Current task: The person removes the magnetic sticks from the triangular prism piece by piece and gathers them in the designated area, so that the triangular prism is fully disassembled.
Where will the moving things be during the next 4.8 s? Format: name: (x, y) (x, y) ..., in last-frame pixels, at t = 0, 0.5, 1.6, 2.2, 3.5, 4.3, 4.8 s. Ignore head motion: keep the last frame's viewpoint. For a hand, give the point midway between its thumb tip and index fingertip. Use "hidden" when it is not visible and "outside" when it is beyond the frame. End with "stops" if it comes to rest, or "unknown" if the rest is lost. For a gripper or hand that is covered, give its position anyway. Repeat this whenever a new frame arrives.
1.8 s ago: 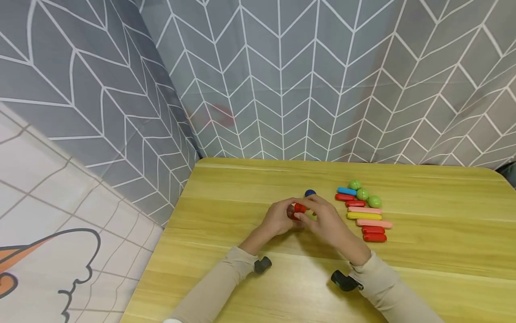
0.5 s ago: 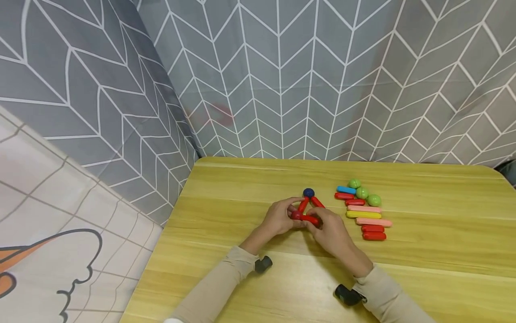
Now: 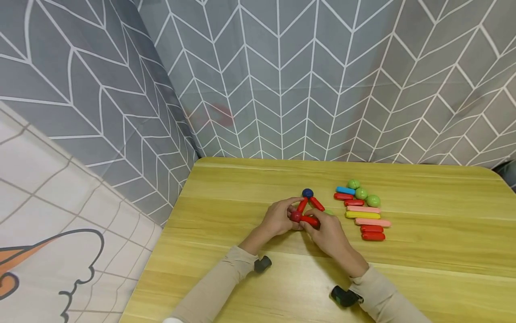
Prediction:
short red magnetic stick: (310, 221) (310, 221) (321, 228) (360, 235) (379, 244) stops
right hand: (300, 221) (301, 221) (313, 227) (354, 233) (382, 244) (381, 243) (375, 227)

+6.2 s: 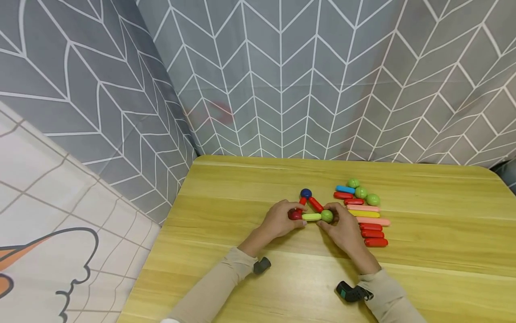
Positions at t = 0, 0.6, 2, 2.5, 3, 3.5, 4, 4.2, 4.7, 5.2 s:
green magnetic ball: (327, 215) (327, 215) (392, 205) (391, 208) (389, 209) stops
left hand: (306, 218) (306, 218) (306, 218) (306, 218) (306, 218) (305, 218) (304, 215) (302, 210) stops
right hand: (320, 216) (320, 214) (388, 203) (389, 207) (387, 208) (384, 207) (385, 207) (387, 206) (369, 201) (330, 207)

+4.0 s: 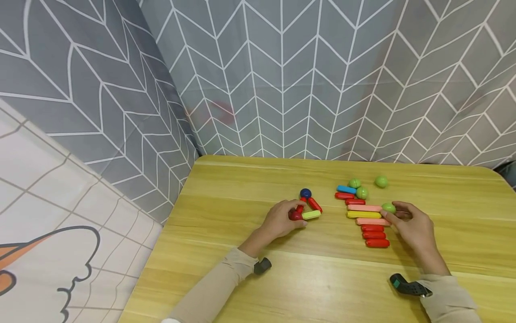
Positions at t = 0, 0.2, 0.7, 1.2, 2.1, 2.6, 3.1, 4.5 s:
short red magnetic stick: (314, 205) (314, 205) (315, 206) (317, 212) (317, 211) (323, 209) (324, 208) (383, 219)
dark blue magnetic ball: (306, 194) (306, 194) (305, 194) (309, 198) (311, 201) stops
short lime magnetic stick: (311, 214) (311, 215) (312, 216) (312, 221) stops
right hand: (387, 208) (389, 207) (370, 201) (332, 207) (312, 212) (316, 207) (316, 206) (381, 218)

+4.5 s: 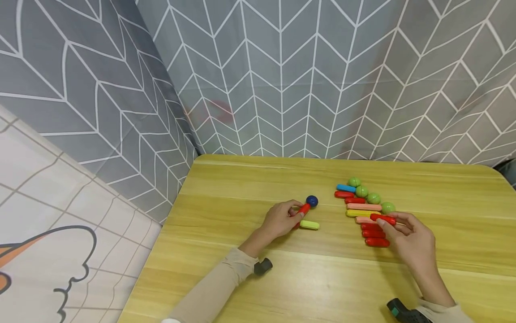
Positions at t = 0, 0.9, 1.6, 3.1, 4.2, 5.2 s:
short red magnetic stick: (383, 219) (383, 251) stops
dark blue magnetic ball: (312, 201) (312, 201) (315, 204) (321, 218) (322, 216) (367, 191)
short lime magnetic stick: (310, 224) (310, 224) (309, 226) (303, 235) stops
right hand: (381, 218) (383, 251) (387, 249) (313, 217) (315, 216) (364, 190)

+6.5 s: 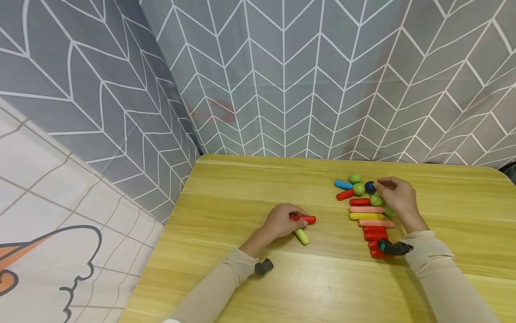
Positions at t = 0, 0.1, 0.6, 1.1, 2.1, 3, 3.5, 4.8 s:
short red magnetic stick: (306, 219) (306, 219) (307, 219) (305, 219) (314, 216) (315, 217) (322, 217) (385, 260)
short lime magnetic stick: (302, 236) (302, 236) (302, 236) (301, 237) (307, 233) (310, 232) stops
right hand: (377, 182) (377, 181) (347, 193) (308, 220) (310, 218) (305, 218) (316, 216) (386, 259)

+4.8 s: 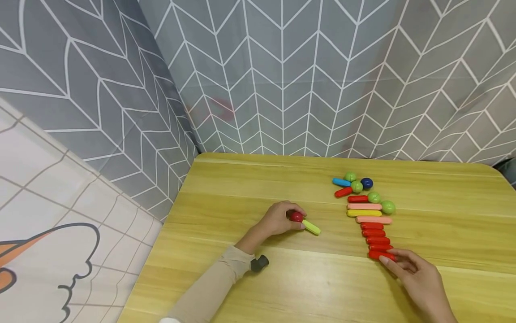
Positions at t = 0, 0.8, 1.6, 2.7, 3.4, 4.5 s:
short lime magnetic stick: (311, 227) (312, 227) (313, 224) (314, 220) (336, 212) (382, 259)
right hand: (384, 255) (386, 247) (311, 226) (305, 220) (329, 210) (380, 258)

